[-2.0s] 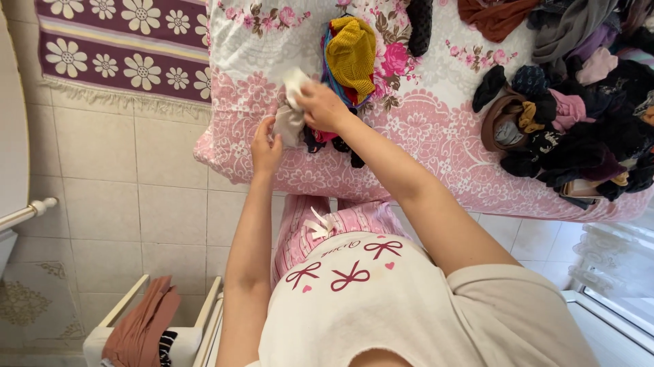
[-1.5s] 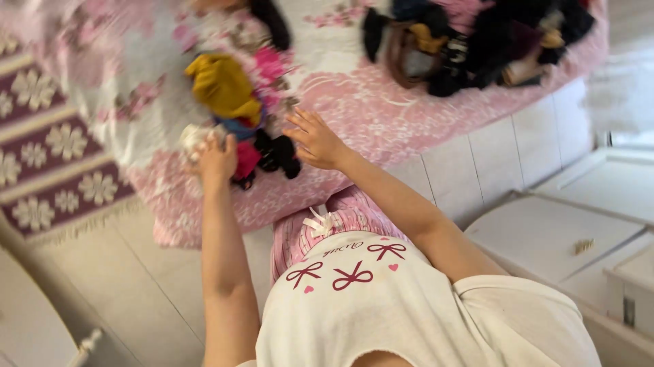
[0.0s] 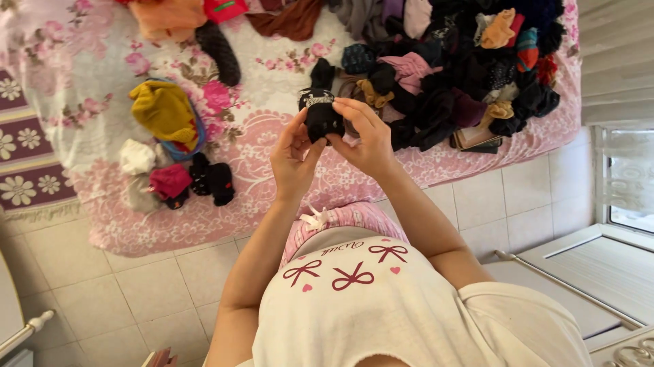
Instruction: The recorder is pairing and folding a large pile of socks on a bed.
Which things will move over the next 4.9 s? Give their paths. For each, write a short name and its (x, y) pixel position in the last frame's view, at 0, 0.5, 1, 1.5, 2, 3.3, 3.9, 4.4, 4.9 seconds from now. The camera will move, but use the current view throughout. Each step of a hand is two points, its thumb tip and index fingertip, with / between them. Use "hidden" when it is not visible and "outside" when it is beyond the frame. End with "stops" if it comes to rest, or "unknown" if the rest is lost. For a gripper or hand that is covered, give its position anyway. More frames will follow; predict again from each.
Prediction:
black socks with white floral pattern: (321, 112) (288, 134) (294, 141) (246, 120) (244, 146) (272, 109) (272, 150) (240, 134) (303, 105)
left hand: (324, 140)/(305, 110) (275, 135)/(266, 122) (267, 132)/(279, 119) (211, 162)/(201, 111) (193, 174)/(194, 128) (171, 140)/(168, 136) (237, 131)/(247, 121) (210, 125)/(195, 110) (285, 164)/(286, 156)
right hand: (331, 132)/(336, 106) (308, 131)/(300, 125) (317, 106)/(305, 103) (370, 65)/(368, 55) (267, 102)/(259, 98) (327, 75)/(305, 88) (271, 128)/(273, 119) (319, 57)/(295, 81) (334, 24)/(345, 2)

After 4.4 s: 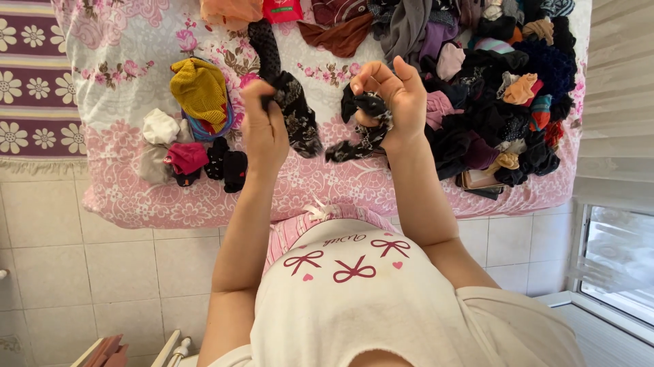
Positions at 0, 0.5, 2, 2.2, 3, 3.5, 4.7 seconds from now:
black socks with white floral pattern: (298, 117) (356, 107) (404, 126) (329, 115) (305, 105) (303, 108) (322, 134)
left hand: (275, 102)/(267, 85) (329, 156)/(329, 149) (299, 127)/(309, 111) (323, 127)/(311, 89) (294, 113)/(276, 98) (296, 119)/(297, 110) (296, 121)/(312, 116)
right hand: (395, 62)/(367, 78) (404, 41)/(417, 26) (453, 88)/(445, 84) (325, 124)/(322, 82) (403, 49)/(399, 42) (306, 132)/(315, 120) (335, 106)/(331, 102)

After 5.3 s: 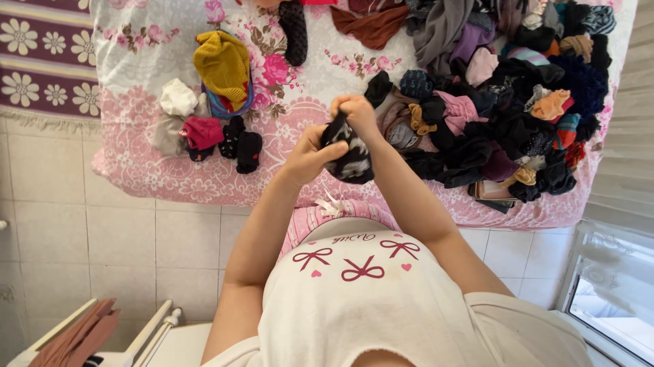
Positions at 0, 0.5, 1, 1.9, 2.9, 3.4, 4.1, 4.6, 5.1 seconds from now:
black socks with white floral pattern: (347, 153) (301, 126) (259, 93) (275, 99) stops
plain black ankle socks: (377, 89) (377, 89) (377, 89) (358, 93) (369, 116) (344, 108) (290, 137) stops
navy socks with teal pattern: (415, 84) (415, 84) (415, 84) (415, 84) (415, 84) (415, 84) (408, 74) (386, 84) (397, 79)
left hand: (343, 149)/(346, 146) (273, 115)/(273, 119) (269, 118)/(236, 118) (354, 99)/(351, 87) (318, 144)/(312, 146) (344, 151)/(335, 152) (347, 123)/(340, 104) (373, 78)/(377, 67) (379, 93)/(363, 63)
right hand: (347, 108)/(341, 112) (311, 135)/(309, 122) (349, 122)/(363, 100) (363, 112)/(375, 82) (404, 100)/(396, 93) (374, 99)/(369, 96) (406, 89)/(415, 81) (394, 92)/(409, 92) (416, 92)/(423, 100)

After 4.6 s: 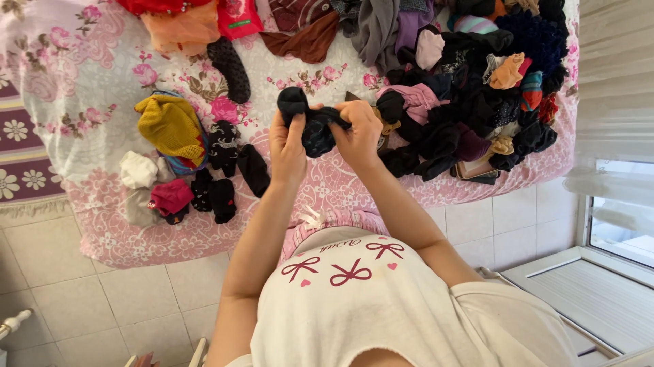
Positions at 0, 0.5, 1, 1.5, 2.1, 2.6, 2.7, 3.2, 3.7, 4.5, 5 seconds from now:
navy socks with teal pattern: (312, 124) (308, 138) (295, 187) (288, 171) (207, 181) (249, 158) (246, 165) (273, 183) (257, 172) (304, 108) outside
left hand: (303, 114)/(306, 101) (304, 138)/(279, 115) (264, 120)/(272, 111) (234, 147)/(244, 152) (191, 144)/(217, 122) (155, 166)/(172, 145) (147, 169)/(162, 147) (191, 182)/(200, 161) (144, 171)/(178, 154) (300, 107)/(291, 99) outside
right hand: (329, 122)/(341, 120) (344, 123)/(353, 131) (315, 176)/(304, 121) (346, 130)/(363, 104) (378, 134)/(348, 135) (377, 79)/(360, 76) (384, 85)/(370, 83) (399, 105)/(396, 101) (393, 102)/(380, 109) (344, 95)/(343, 82) (416, 115)/(417, 113)

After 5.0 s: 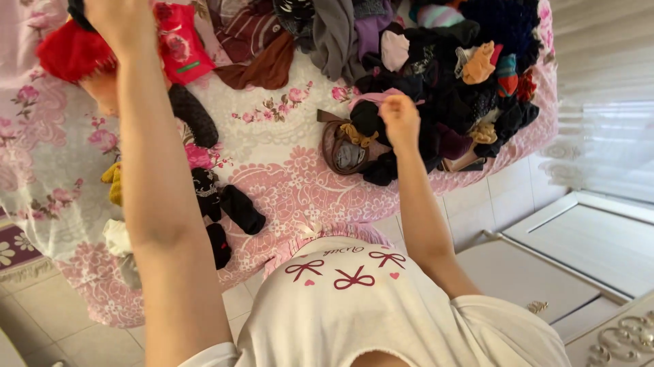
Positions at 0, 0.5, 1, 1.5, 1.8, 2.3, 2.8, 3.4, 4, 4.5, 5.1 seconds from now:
tan nylon stockings: (357, 135) (363, 116) (330, 193) (311, 230) (332, 262) (316, 284) (302, 270) (323, 288) (309, 243) (319, 243) (342, 230)
left hand: outside (282, 131)/(278, 120) (317, 162)/(316, 152) (263, 181)/(257, 179) (302, 199)/(294, 186) (326, 205)/(309, 193) (294, 199)/(293, 188) (310, 204)/(302, 206) (284, 190)/(280, 207) (140, 229)/(186, 228) (268, 198)/(268, 190)
right hand: (384, 104)/(385, 101) (365, 107)/(370, 103) (345, 160)/(343, 137) (358, 154)/(354, 152) (350, 161)/(344, 162) (325, 202)/(321, 190) (318, 193)/(312, 181) (336, 185)/(339, 170) (330, 158)/(330, 161) (376, 114)/(355, 143) (403, 102)/(368, 119)

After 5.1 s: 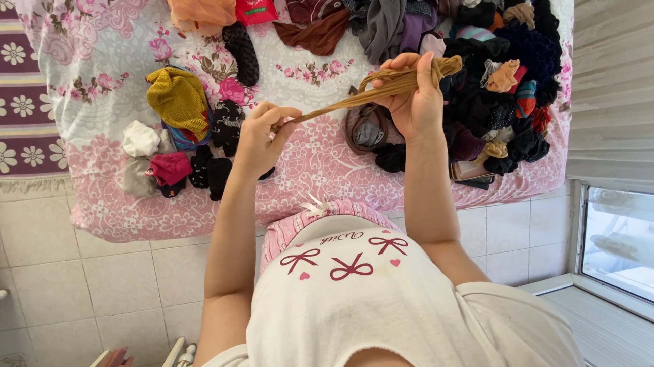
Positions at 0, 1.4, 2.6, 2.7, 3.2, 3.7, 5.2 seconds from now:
tan nylon stockings: (368, 95) (358, 91) (336, 121) (322, 143) (322, 116) (320, 146) hidden
left hand: (292, 123)/(295, 113) (282, 122)/(272, 85) (318, 127)/(323, 147) (310, 103)/(323, 115) (303, 107)/(310, 106) (324, 153)/(323, 151) outside
right hand: (434, 54)/(400, 66) (438, 49)/(429, 70) (363, 90)/(369, 85) (344, 102)/(348, 96) (325, 121)/(326, 113) (326, 131)/(311, 111) (390, 111)/(397, 103)

